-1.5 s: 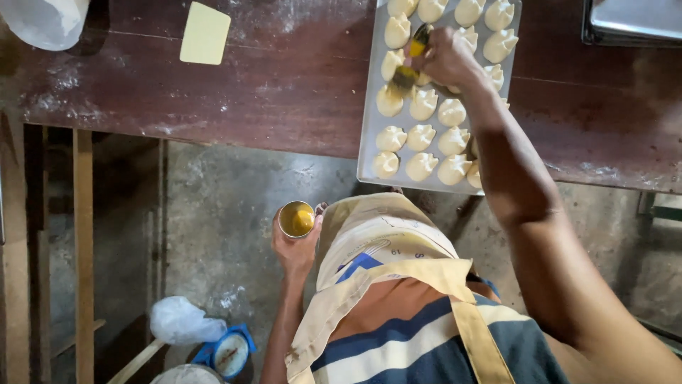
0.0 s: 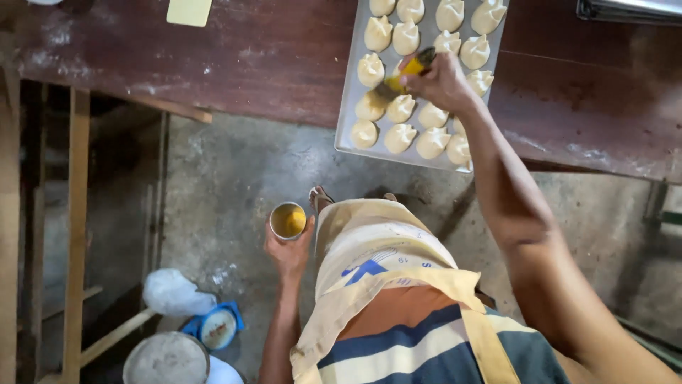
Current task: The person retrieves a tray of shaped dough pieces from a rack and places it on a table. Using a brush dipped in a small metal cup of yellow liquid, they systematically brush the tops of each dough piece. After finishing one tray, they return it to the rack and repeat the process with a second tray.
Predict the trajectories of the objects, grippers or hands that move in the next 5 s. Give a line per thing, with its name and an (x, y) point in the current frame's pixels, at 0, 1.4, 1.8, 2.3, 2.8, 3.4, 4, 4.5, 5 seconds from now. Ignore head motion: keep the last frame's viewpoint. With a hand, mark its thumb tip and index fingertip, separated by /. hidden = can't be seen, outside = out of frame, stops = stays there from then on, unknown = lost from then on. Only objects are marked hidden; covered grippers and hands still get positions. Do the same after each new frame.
yellow-handled pastry brush: (401, 78) (376, 100) (388, 107) (432, 109) (408, 175) (352, 205) (404, 188) (447, 190) (448, 152)
small metal cup: (288, 221) (250, 219) (254, 224) (297, 224) (386, 190) (352, 204) (395, 179) (426, 184) (415, 174)
left hand: (310, 218)/(279, 213) (272, 221)/(242, 205) (275, 225)/(245, 208) (317, 218)/(288, 212) (405, 194)/(378, 171) (362, 220)/(346, 191) (409, 194)/(384, 163) (455, 189)/(426, 171) (425, 187)/(406, 157)
right hand: (403, 80)/(404, 78) (371, 99)/(381, 99) (388, 109)/(390, 105) (430, 104)/(432, 102) (414, 177)/(406, 165) (356, 211)/(350, 200) (399, 192)/(396, 182) (455, 192)/(446, 188) (446, 152)/(441, 152)

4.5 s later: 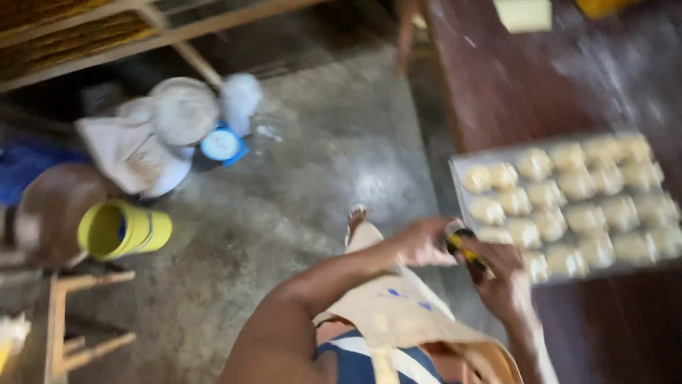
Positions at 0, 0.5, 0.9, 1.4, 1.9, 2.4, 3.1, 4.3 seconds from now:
yellow-handled pastry brush: (465, 249) (492, 244) (485, 222) (481, 203) (495, 247) (556, 236) (621, 211) (650, 212)
small metal cup: (455, 237) (456, 228) (458, 202) (470, 197) (453, 205) (428, 164) (430, 151) (440, 150)
left hand: (463, 262)/(466, 234) (446, 245)/(469, 213) (453, 216)/(474, 194) (454, 219)/(486, 196) (440, 224)/(468, 197) (424, 184)/(438, 155) (430, 169)/(441, 145) (438, 171)/(448, 150)
right hand: (464, 258)/(467, 246) (493, 241)/(488, 240) (496, 219)/(491, 223) (475, 202)/(482, 198) (513, 262)/(505, 260) (564, 235)/(567, 236) (631, 206)/(635, 210) (669, 224)/(655, 226)

